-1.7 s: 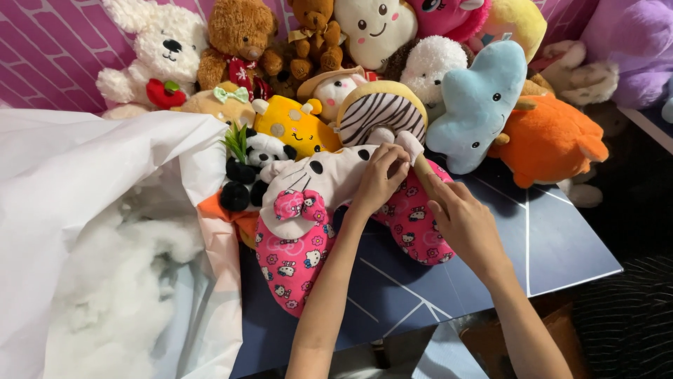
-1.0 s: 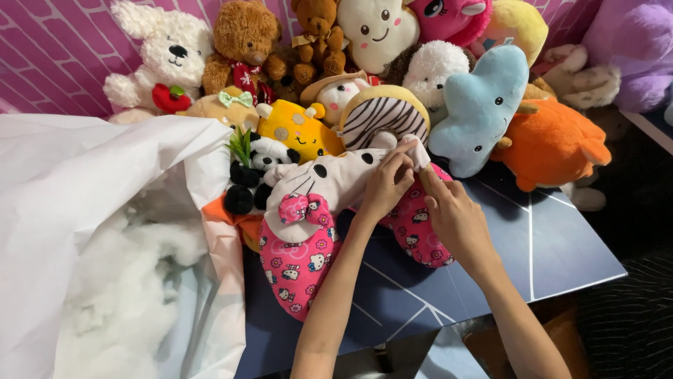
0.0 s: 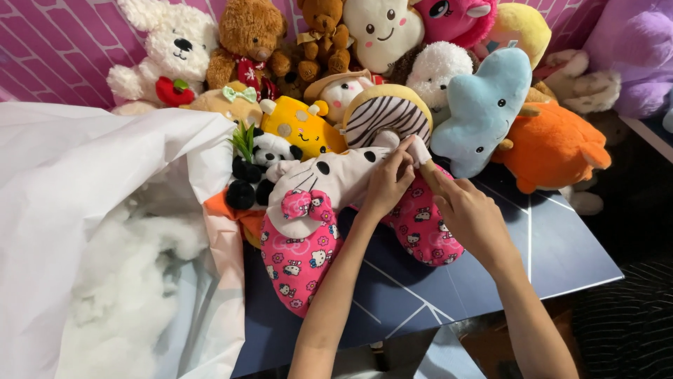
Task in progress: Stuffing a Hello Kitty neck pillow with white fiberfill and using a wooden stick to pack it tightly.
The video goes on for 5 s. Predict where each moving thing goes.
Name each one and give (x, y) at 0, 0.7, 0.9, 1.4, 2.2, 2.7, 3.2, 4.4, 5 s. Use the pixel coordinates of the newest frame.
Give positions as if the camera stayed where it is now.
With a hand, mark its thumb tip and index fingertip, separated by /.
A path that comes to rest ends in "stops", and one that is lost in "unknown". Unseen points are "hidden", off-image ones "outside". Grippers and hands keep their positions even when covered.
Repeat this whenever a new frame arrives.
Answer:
pink and white Hello Kitty neck pillow: (346, 181) (346, 182) (346, 182) (335, 190) (335, 190) (335, 190) (335, 190) (335, 190) (352, 175)
wooden stick: (432, 179) (471, 187) (474, 203) (480, 239) stops
clump of white fiberfill: hidden hidden hidden hidden hidden hidden (201, 275) (390, 193) (457, 163)
left hand: (410, 169)/(410, 164) (404, 167)/(408, 138) (408, 165)/(408, 161) (372, 169)/(371, 138) (143, 320)/(127, 295) (178, 299)/(158, 269) (209, 284)/(190, 261) (376, 199)/(389, 175) (418, 177)/(419, 153)
right hand: (436, 202)/(434, 175) (482, 212)/(478, 186) (470, 226)/(461, 198) (479, 205)/(479, 179) (195, 264)/(170, 255) (206, 272)/(200, 268) (208, 263)/(184, 257) (412, 193)/(395, 175) (461, 169)/(461, 154)

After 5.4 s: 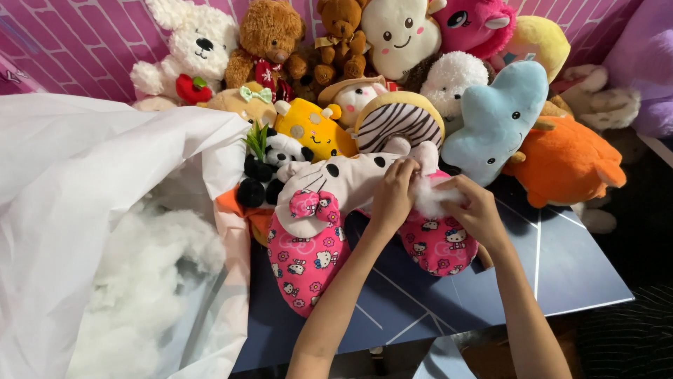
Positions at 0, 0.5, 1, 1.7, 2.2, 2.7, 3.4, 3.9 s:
clump of white fiberfill: (433, 196) (422, 172) (421, 169) (422, 172) (465, 166) (436, 165) (423, 161) (424, 158)
left hand: (418, 179)/(417, 172) (415, 168)/(413, 167) (409, 167)/(407, 168) (408, 168)/(405, 169) (414, 169)/(410, 168) (416, 166)/(419, 160) (409, 164)/(410, 163) (416, 168)/(415, 167)
right hand: (442, 203)/(439, 187) (429, 176)/(418, 156) (426, 175)/(418, 158) (424, 182)/(427, 168) (457, 174)/(467, 162) (437, 173)/(439, 159) (429, 171)/(425, 154) (436, 172)/(432, 149)

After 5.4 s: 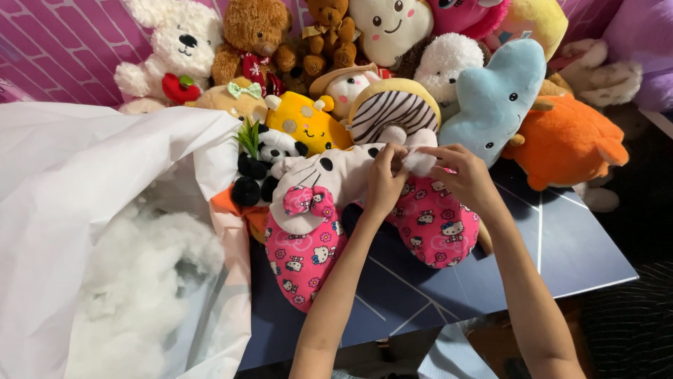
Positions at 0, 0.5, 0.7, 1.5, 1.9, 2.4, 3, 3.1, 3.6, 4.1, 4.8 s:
left hand: (409, 163)/(406, 155) (411, 166)/(412, 160) (411, 166)/(411, 160) (409, 163)/(409, 157) (413, 167)/(413, 162) (417, 175)/(419, 170) (417, 174)/(418, 168) (415, 169)/(414, 164) (419, 172)/(416, 169) (412, 166)/(411, 162) (416, 172)/(426, 139)
right hand: (429, 172)/(421, 148) (425, 154)/(422, 146) (426, 150)/(423, 144) (425, 167)/(423, 145) (434, 159)/(430, 147) (435, 161)/(435, 149) (435, 163)/(435, 151) (429, 167)/(433, 153) (432, 162)/(436, 155) (428, 161)/(433, 156) (471, 179)/(469, 177)

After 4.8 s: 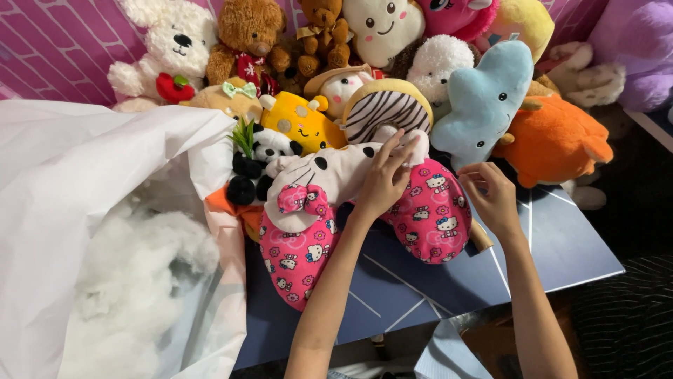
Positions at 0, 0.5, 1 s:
left hand: (409, 169)/(418, 136) (406, 170)/(413, 166) (404, 164)/(396, 147)
right hand: (463, 175)/(461, 174) (431, 153)/(429, 132) (429, 154)/(427, 141)

